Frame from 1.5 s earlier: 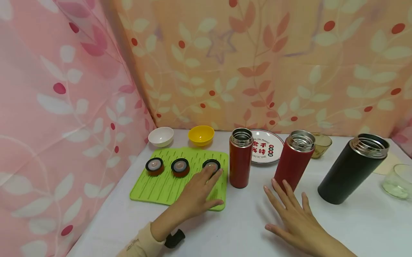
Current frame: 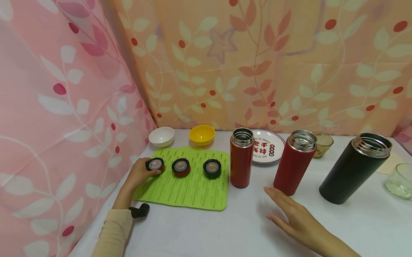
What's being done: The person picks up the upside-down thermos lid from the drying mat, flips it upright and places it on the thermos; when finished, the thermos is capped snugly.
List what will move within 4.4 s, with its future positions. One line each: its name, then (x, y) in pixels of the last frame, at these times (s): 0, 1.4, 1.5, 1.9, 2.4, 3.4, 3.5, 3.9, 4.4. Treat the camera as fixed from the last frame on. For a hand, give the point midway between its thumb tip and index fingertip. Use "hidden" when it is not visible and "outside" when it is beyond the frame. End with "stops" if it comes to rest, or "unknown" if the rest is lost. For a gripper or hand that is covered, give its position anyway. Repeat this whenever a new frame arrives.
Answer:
red thermos lid with steel top: (155, 166) (210, 163) (216, 165) (246, 175) (250, 175) (251, 171) (251, 172) (255, 173) (252, 170)
left hand: (154, 166) (210, 164) (216, 166) (244, 176) (249, 176) (242, 170) (243, 171) (245, 172) (246, 168)
right hand: (264, 204) (260, 195) (259, 192) (257, 174) (260, 170) stops

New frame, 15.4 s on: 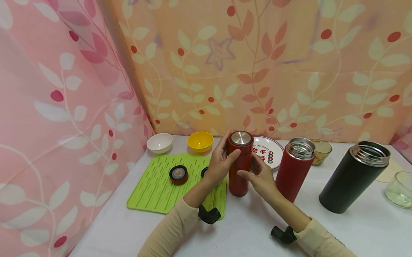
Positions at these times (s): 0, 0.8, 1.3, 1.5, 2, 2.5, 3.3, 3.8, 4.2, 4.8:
left hand: (234, 139) (237, 139) (240, 141) (238, 141) (240, 140) (239, 142) (226, 144) (186, 157) (177, 171) (175, 173)

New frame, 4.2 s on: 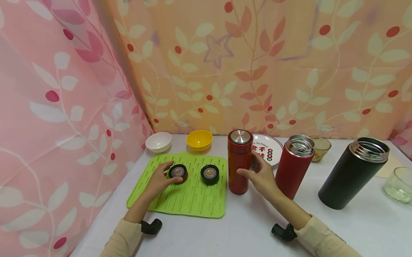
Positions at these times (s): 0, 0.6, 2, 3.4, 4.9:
red thermos lid with steel top: (178, 173) (179, 174) (226, 166) (247, 169) (243, 167)
left hand: (177, 170) (175, 172) (224, 168) (237, 166) (238, 166)
right hand: (242, 158) (242, 159) (256, 161) (259, 162) (285, 163)

